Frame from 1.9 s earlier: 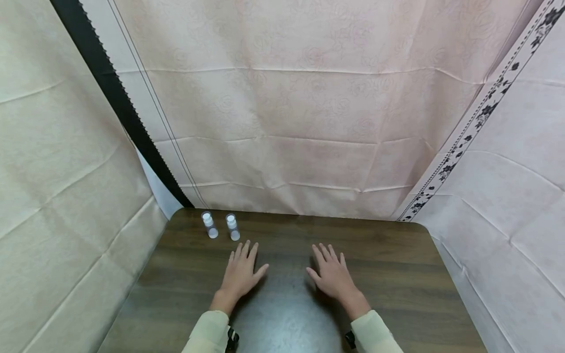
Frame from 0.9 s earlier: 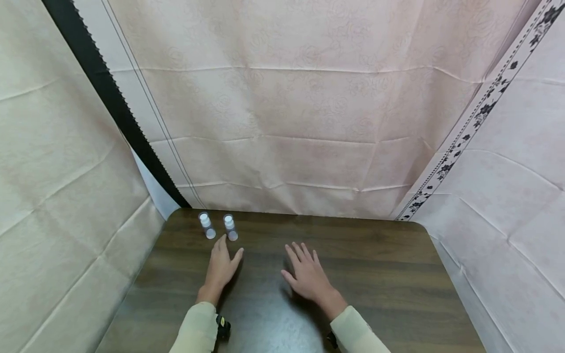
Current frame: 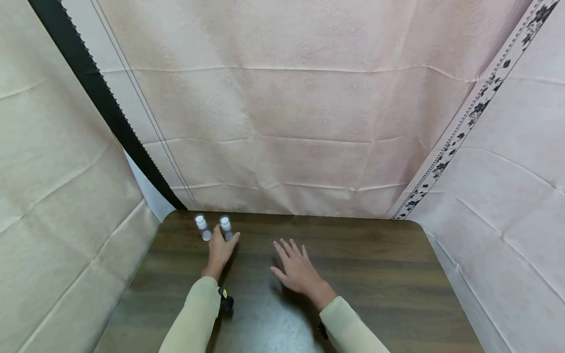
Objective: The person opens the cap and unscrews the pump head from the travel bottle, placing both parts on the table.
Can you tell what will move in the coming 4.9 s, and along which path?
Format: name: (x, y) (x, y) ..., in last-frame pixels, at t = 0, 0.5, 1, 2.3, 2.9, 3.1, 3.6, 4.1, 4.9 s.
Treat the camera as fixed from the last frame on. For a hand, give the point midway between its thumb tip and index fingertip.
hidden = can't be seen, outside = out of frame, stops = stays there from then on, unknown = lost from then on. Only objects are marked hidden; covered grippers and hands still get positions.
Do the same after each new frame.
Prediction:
clear travel bottle: (228, 231) (227, 231) (228, 234) (266, 234) (285, 240) (290, 241) (299, 247) (301, 251) (302, 256)
clear plastic cap: (224, 219) (225, 219) (228, 221) (281, 230) (300, 240) (306, 242) (313, 246) (315, 251) (318, 255)
white pump head: (225, 224) (225, 224) (228, 226) (275, 231) (294, 240) (299, 242) (307, 246) (310, 251) (312, 255)
left hand: (228, 228) (227, 230) (229, 232) (265, 232) (280, 238) (285, 240) (294, 246) (297, 253) (301, 257)

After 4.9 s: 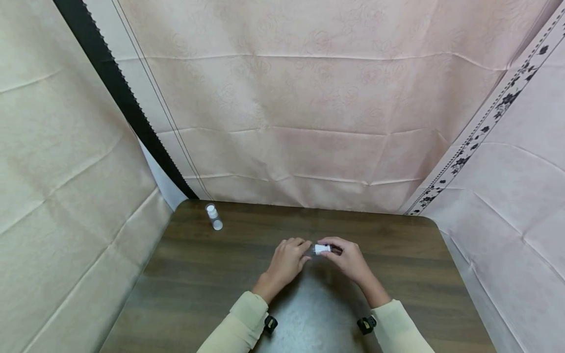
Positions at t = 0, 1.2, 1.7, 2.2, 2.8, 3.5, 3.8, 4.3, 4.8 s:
clear travel bottle: (312, 250) (306, 255) (301, 254) stops
clear plastic cap: (328, 249) (327, 254) (329, 247) (333, 238) (329, 238) (324, 239) (322, 238) (324, 238) (327, 238)
white pump head: (321, 249) (316, 255) (312, 251) (309, 248) (308, 249) (308, 249) stops
left hand: (310, 250) (306, 255) stops
right hand: (317, 248) (320, 254) (324, 247) (327, 239) (324, 237) (320, 241) (317, 240) (321, 237) (328, 231)

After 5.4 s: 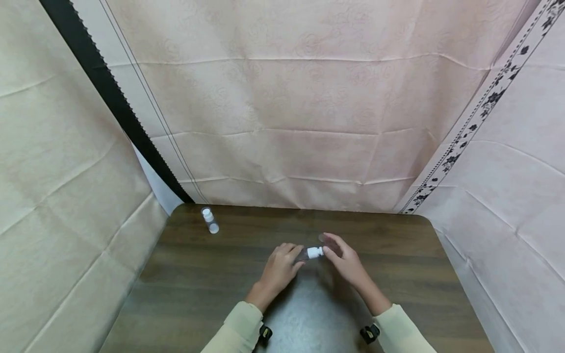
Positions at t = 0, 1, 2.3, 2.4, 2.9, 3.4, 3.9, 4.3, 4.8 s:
clear travel bottle: (304, 255) (314, 255) stops
white pump head: (314, 252) (324, 255) (325, 253) stops
left hand: (303, 255) (311, 253) stops
right hand: (321, 241) (319, 252) (319, 248) (319, 249) (320, 253) (322, 242) (320, 249) stops

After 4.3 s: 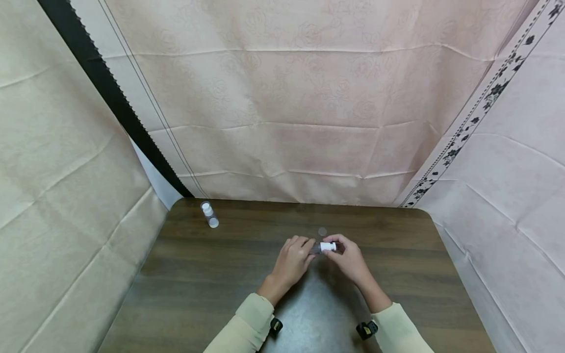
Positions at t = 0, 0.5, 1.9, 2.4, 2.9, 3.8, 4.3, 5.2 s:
white pump head: (328, 247) (327, 245) (328, 246) (327, 245) (327, 245) (339, 229) stops
right hand: (322, 245) (321, 245) (320, 245) (323, 241) (322, 243) (337, 228) stops

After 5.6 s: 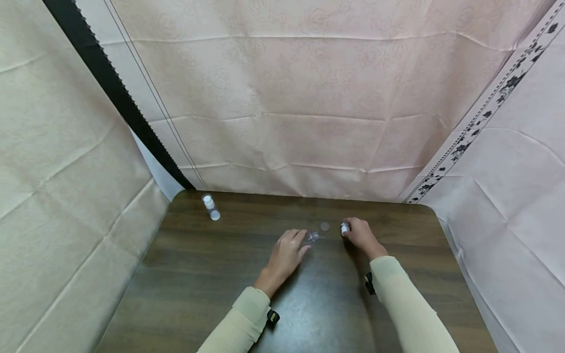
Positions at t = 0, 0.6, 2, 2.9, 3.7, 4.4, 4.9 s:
clear travel bottle: (310, 238) (310, 237) (300, 217) (301, 217) (301, 220) stops
left hand: (307, 239) (307, 238) (303, 215) (302, 217) (302, 219) (285, 218) (256, 222)
right hand: (342, 227) (340, 227) (341, 218) (332, 248) (330, 258) (315, 240) (302, 234)

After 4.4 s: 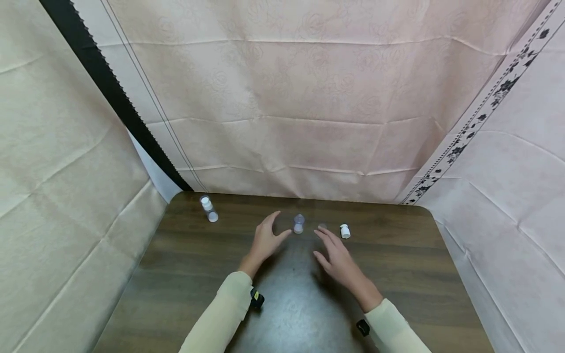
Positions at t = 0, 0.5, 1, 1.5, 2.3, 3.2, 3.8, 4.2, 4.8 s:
clear travel bottle with white pump: (209, 209) (209, 209) (209, 209) (209, 209) (209, 208) (209, 210) (217, 210) (226, 212) (251, 213)
left hand: (283, 220) (254, 224) (230, 227) (208, 224) (207, 211) (210, 210) (218, 211) (227, 213) (251, 215)
right hand: (312, 242) (299, 236) (283, 235) (273, 237) (262, 243) (262, 242) (271, 234) (278, 229) (288, 223)

